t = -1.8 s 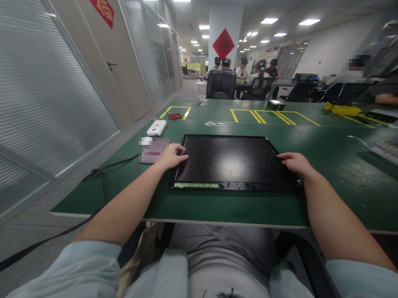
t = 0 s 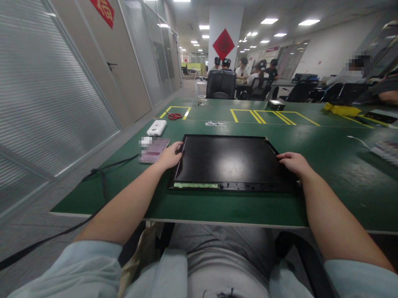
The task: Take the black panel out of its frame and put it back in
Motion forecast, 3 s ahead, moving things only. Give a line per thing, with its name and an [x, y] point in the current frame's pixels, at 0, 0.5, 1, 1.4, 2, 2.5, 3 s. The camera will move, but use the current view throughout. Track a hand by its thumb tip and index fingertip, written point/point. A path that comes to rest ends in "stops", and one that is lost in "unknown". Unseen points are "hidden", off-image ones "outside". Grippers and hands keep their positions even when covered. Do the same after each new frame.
left hand: [181, 156]/[184, 144] [182, 147]/[179, 135] [182, 147]/[178, 138] [184, 146]/[178, 137] [186, 147]/[187, 140] [188, 146]/[189, 143] [190, 146]/[191, 139]

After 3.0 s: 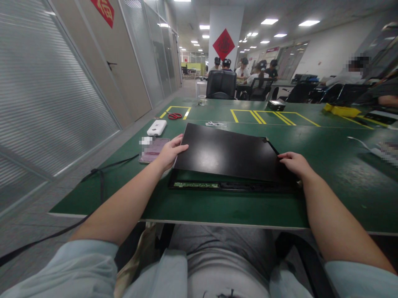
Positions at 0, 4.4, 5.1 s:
black flat panel: [229, 151] [295, 139] [247, 137]
left hand: [190, 147]/[191, 140] [189, 148]/[191, 150] [175, 134]/[182, 136]
right hand: [280, 161]/[277, 158] [304, 151]/[311, 148] [301, 147]/[296, 141]

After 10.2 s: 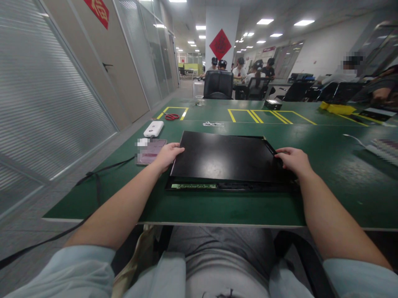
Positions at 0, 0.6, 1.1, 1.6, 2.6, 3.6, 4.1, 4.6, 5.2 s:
left hand: [187, 151]/[185, 146] [185, 148]/[182, 142] [185, 151]/[183, 147] [185, 154]/[185, 152] stops

